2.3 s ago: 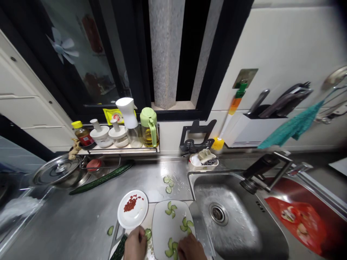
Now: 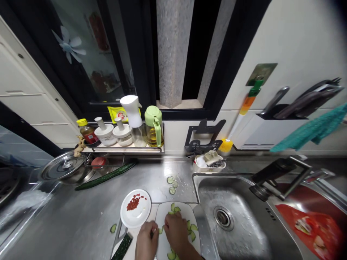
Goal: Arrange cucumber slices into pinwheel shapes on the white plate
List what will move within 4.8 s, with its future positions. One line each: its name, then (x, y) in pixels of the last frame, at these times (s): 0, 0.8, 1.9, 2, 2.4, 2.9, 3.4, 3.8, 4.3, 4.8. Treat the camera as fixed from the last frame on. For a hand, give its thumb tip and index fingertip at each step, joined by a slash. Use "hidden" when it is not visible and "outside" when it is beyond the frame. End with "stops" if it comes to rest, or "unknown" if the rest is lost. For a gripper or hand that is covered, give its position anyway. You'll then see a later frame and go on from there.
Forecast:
cucumber half-slice: hidden hidden (153, 244) (153, 246) (152, 242) (157, 234) (161, 230) (162, 232) stops
left hand: (156, 228)/(158, 229) (153, 228)/(153, 226) (153, 242)/(150, 244) (153, 243)/(151, 243) (151, 237)/(151, 246) (159, 235)/(157, 234) (158, 224)/(159, 228) (157, 222)/(159, 228) (157, 222)/(159, 227) (157, 222)/(161, 216)
right hand: (168, 223)/(165, 225) (167, 223)/(165, 226) (163, 243)/(157, 238) (160, 242)/(156, 241) (158, 246)/(155, 248) (165, 243)/(163, 240) (168, 232)/(166, 233) (169, 231)/(164, 235) stops

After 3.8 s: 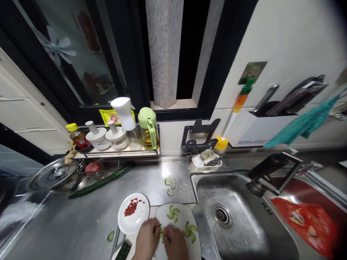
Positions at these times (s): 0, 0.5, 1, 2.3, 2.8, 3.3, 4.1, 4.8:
left hand: (156, 226)/(158, 232) (156, 226)/(159, 231) (156, 226)/(160, 220) (141, 224)/(144, 225) (132, 213)/(134, 215) (145, 225)/(146, 232) (159, 233)/(161, 240) (158, 234)/(159, 239)
right hand: (168, 234)/(164, 238) (169, 233)/(164, 236) (169, 233)/(163, 235) (176, 246)/(171, 248) unknown

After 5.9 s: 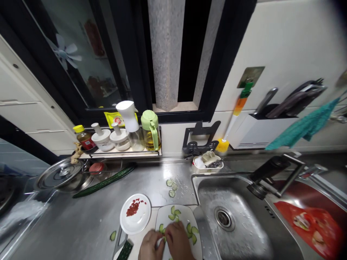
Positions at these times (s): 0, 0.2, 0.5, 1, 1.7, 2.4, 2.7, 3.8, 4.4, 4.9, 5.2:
left hand: (160, 236)/(163, 238) (161, 235)/(162, 238) (161, 234)/(162, 237) (161, 231)/(161, 240) (161, 230)/(162, 237) (161, 231)/(161, 238) (161, 232)/(162, 238) (133, 210)/(135, 207) (131, 214)/(133, 214) (136, 219)/(137, 225) (154, 214)/(155, 218)
right hand: (169, 232)/(166, 236) (169, 230)/(165, 235) (168, 229)/(165, 234) (169, 231)/(164, 233) (169, 232)/(163, 234) (168, 232)/(162, 234) (168, 232)/(163, 234) (174, 235)/(168, 235) (174, 236)/(169, 236) (174, 236)/(169, 237) (175, 230)/(171, 231)

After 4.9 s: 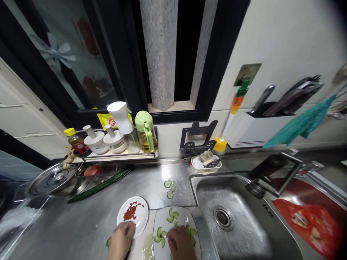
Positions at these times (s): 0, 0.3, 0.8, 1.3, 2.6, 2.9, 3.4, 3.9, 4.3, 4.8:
left hand: (133, 223)/(134, 229) (151, 217)/(152, 221) (172, 215)/(175, 220) (172, 216)/(176, 218) (170, 216)/(175, 217) (168, 217)/(172, 217) (128, 225)/(129, 228) (130, 223)/(131, 225) (165, 233)/(167, 237) (188, 237)/(190, 242)
right hand: (172, 239)/(168, 240) (174, 232)/(169, 234) (181, 221)/(176, 222) (179, 220)/(173, 220) (179, 218)/(174, 219) (180, 219)/(175, 218) (178, 226)/(173, 227) (181, 236)/(176, 235) (198, 243)/(192, 242) (197, 237)/(194, 240)

